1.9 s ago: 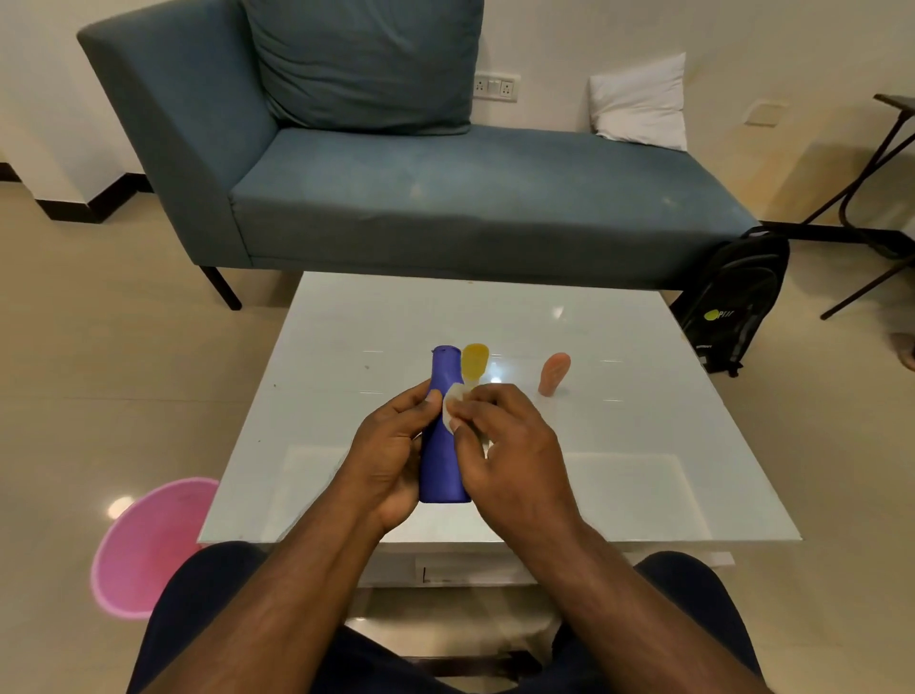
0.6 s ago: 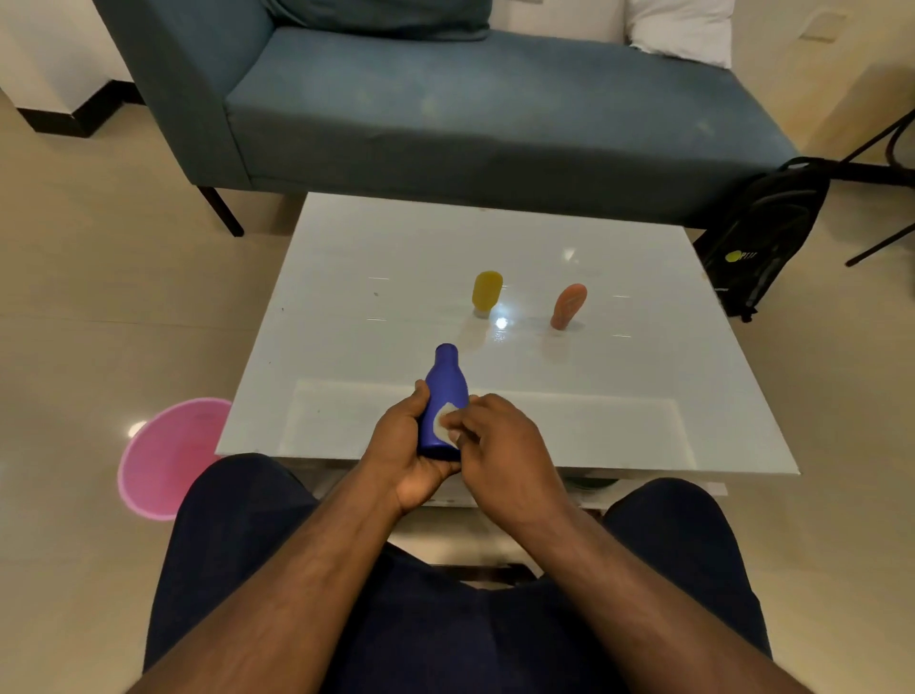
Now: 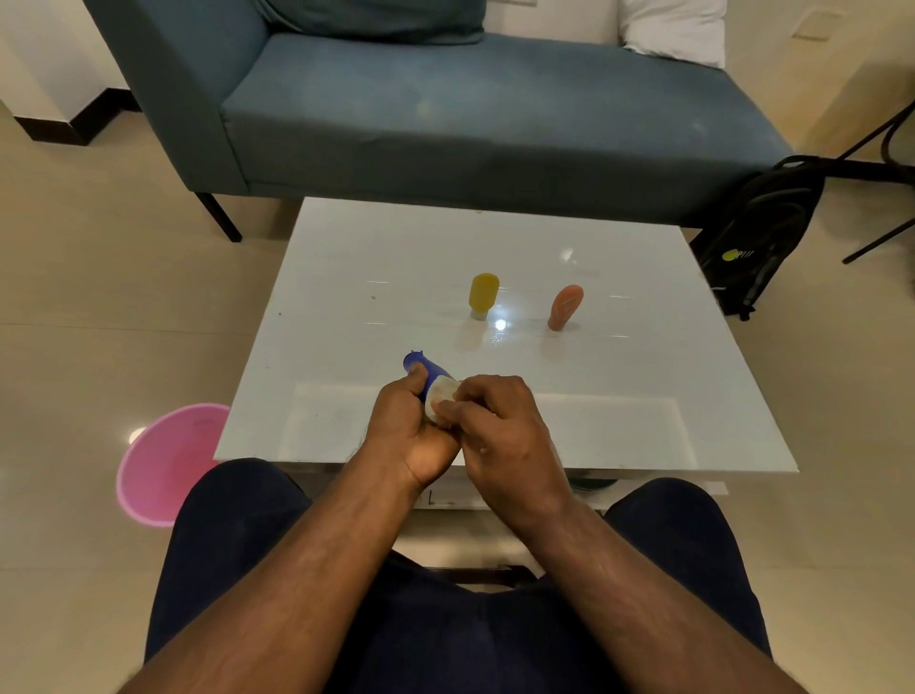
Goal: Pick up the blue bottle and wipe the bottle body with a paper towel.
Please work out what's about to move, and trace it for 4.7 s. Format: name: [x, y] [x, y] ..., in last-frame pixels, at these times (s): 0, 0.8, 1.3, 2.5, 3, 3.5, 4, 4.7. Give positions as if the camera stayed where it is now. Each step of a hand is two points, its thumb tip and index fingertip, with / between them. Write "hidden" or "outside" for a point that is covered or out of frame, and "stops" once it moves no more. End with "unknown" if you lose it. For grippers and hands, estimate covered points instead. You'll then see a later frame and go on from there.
blue bottle: [430, 382] [443, 370] [430, 355] [462, 351] [457, 349] [463, 348] [473, 356] [452, 348]
white paper towel: [440, 398] [454, 382] [462, 387] [471, 325] [470, 333] [474, 325] [487, 294] [535, 311]
left hand: [433, 364]/[460, 378] [437, 354]/[461, 359] [446, 332]/[455, 342] [450, 328]/[482, 334] [434, 322]/[477, 333] [438, 320]/[478, 336] [452, 325]/[493, 347] [466, 323]/[458, 312]
right hand: [449, 420]/[442, 400] [465, 406]/[457, 389] [464, 385]/[461, 372] [482, 331]/[471, 318] [488, 343]/[474, 327] [483, 333]/[478, 317] [485, 314]/[489, 291] [542, 295]/[536, 276]

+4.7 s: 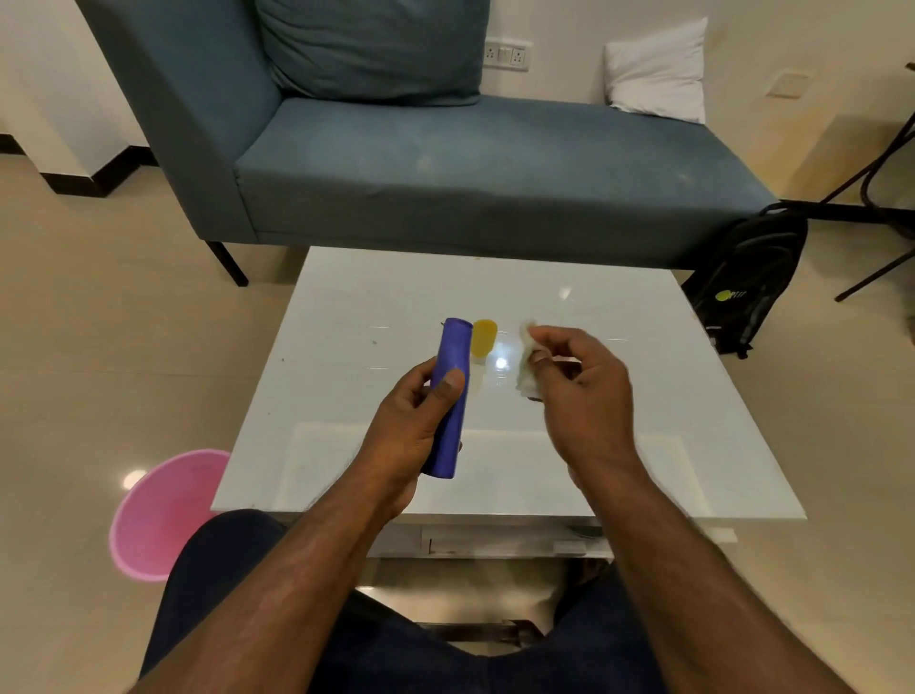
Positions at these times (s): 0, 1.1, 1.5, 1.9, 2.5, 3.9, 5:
blue bottle: [449, 399] [467, 398] [468, 399] [433, 403] [418, 392] [417, 391] [428, 394]
white paper towel: [529, 363] [512, 390] [516, 392] [517, 363] [419, 416] [456, 404] [444, 397]
left hand: [462, 376]/[455, 363] [482, 424]/[488, 369] [482, 422]/[495, 367] [459, 376]/[436, 349] [397, 348]/[442, 366] [403, 350]/[427, 363] [411, 342]/[455, 354]
right hand: [535, 348]/[529, 330] [486, 367]/[483, 368] [492, 368]/[490, 369] [523, 344]/[517, 330] [434, 426]/[420, 415] [463, 415]/[451, 400] [449, 408]/[438, 400]

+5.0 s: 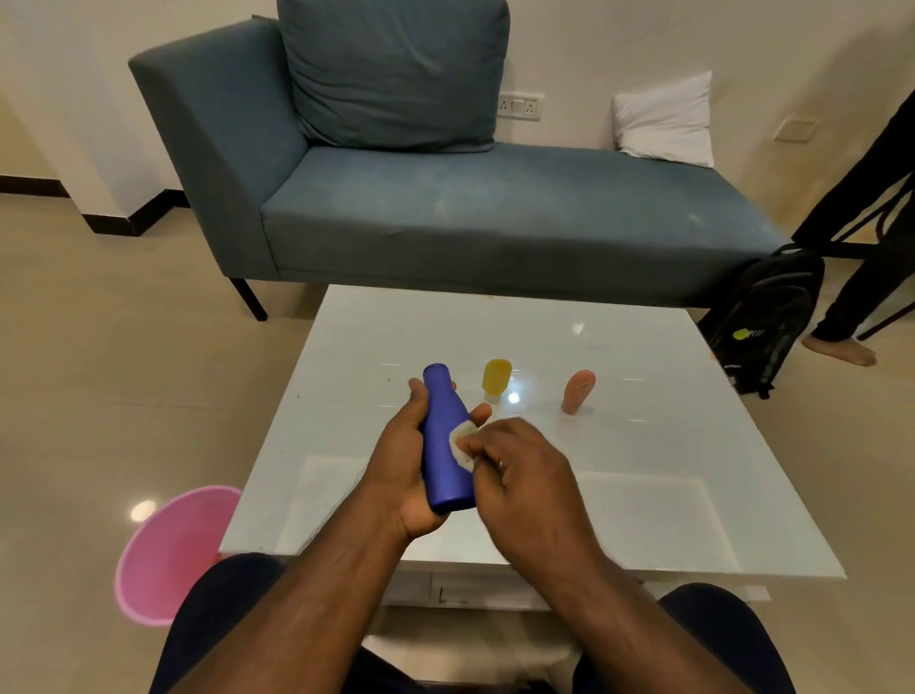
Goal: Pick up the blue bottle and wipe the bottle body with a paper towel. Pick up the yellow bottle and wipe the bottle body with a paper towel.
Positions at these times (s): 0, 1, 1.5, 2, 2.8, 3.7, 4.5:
blue bottle: [445, 438] [466, 445] [433, 464] [424, 439] [437, 370] [428, 369] [429, 371]
white paper towel: [462, 444] [466, 425] [523, 501] [519, 478] [514, 462] stops
left hand: [429, 385]/[472, 398] [460, 395]/[490, 414] [438, 428]/[425, 423] [433, 420]/[416, 402] [429, 374]/[432, 344] [414, 365]/[434, 354] [423, 368]/[439, 344]
right hand: [466, 456]/[455, 447] [466, 443]/[456, 433] [525, 501]/[521, 485] [522, 474]/[516, 462] [521, 464]/[515, 454] stops

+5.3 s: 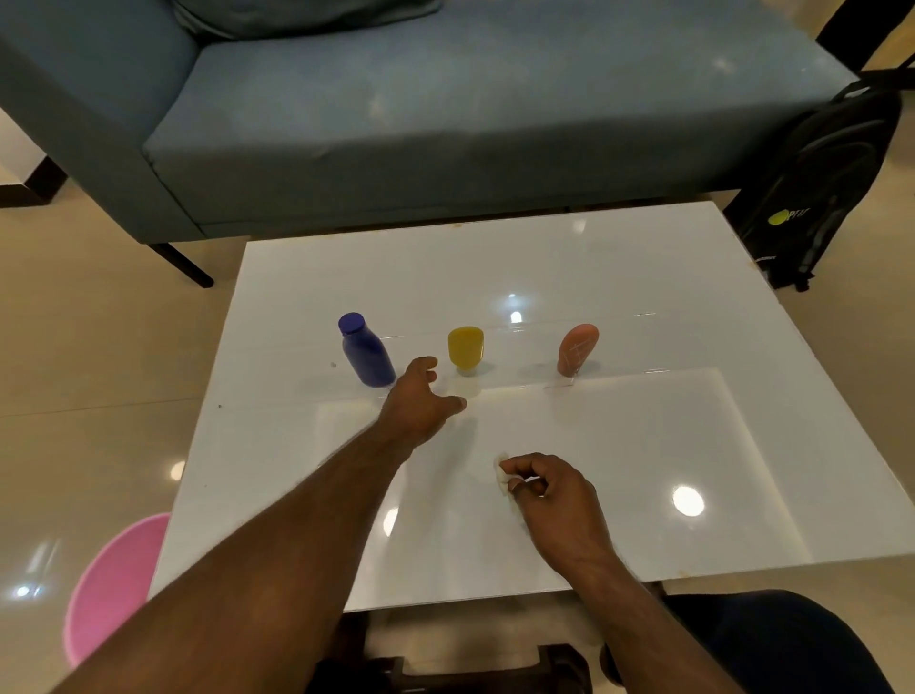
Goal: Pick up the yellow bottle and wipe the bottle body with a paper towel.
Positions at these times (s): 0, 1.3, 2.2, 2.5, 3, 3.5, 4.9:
yellow bottle with white cap: [466, 349] [443, 508] [400, 651] [411, 653] [391, 663] [405, 654] [375, 645]
white paper towel: [505, 475] [488, 506] [404, 586] [420, 579] [368, 657] [398, 623] [348, 648]
left hand: [467, 401]/[436, 361] [433, 530]/[436, 487] [370, 603]/[439, 629] [379, 602]/[444, 639] [374, 600]/[438, 622] [379, 601]/[444, 623] [324, 592]/[428, 586]
right hand: [514, 479]/[504, 468] [489, 495]/[481, 471] [431, 608]/[403, 571] [439, 606]/[414, 570] outside/[362, 659] [431, 650]/[403, 607] outside/[357, 654]

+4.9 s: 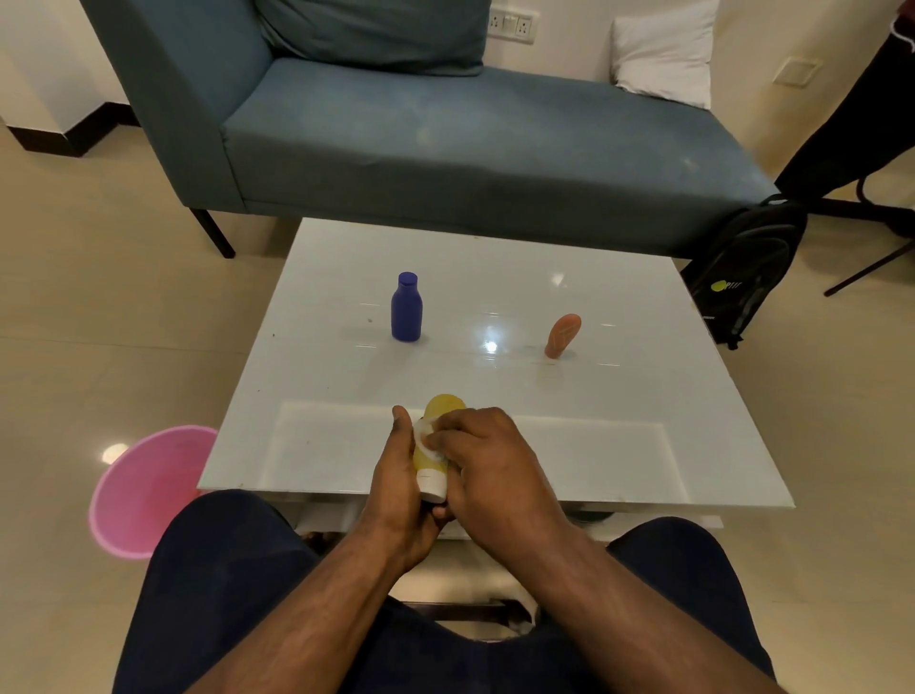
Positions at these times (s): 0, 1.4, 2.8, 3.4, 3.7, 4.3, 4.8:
white paper towel: [426, 436] [462, 409] [435, 440] [449, 405] [455, 403] [434, 435] [445, 425]
right hand: [441, 475]/[431, 441] [467, 436]/[457, 407] [456, 448]/[443, 427] [454, 435]/[449, 408] [466, 423]/[459, 398] [449, 467]/[433, 436] [462, 440]/[447, 419]

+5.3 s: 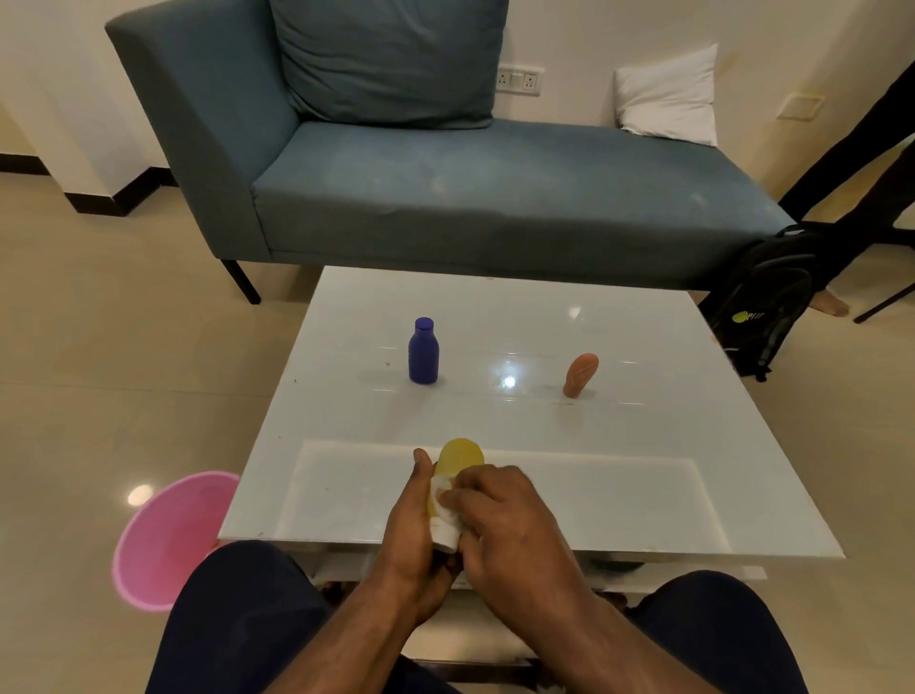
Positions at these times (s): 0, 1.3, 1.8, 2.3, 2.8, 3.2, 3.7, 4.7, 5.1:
white paper towel: [442, 498] [460, 473] [471, 448] [449, 474] [447, 490] [450, 500] [450, 491] [438, 503] [436, 505]
left hand: [428, 456]/[481, 481] [437, 455]/[484, 483] [429, 454]/[481, 476] [418, 453]/[479, 475] [433, 451]/[483, 476] [438, 455]/[469, 474] [437, 459]/[454, 443] [431, 458]/[477, 460] [430, 456]/[477, 460]
right hand: [455, 528]/[442, 497] [475, 492]/[464, 459] [482, 475]/[468, 442] [456, 522]/[445, 480] [458, 523]/[447, 483] [465, 518]/[448, 494] [467, 496]/[450, 475] [454, 510]/[436, 497] [452, 518]/[435, 498]

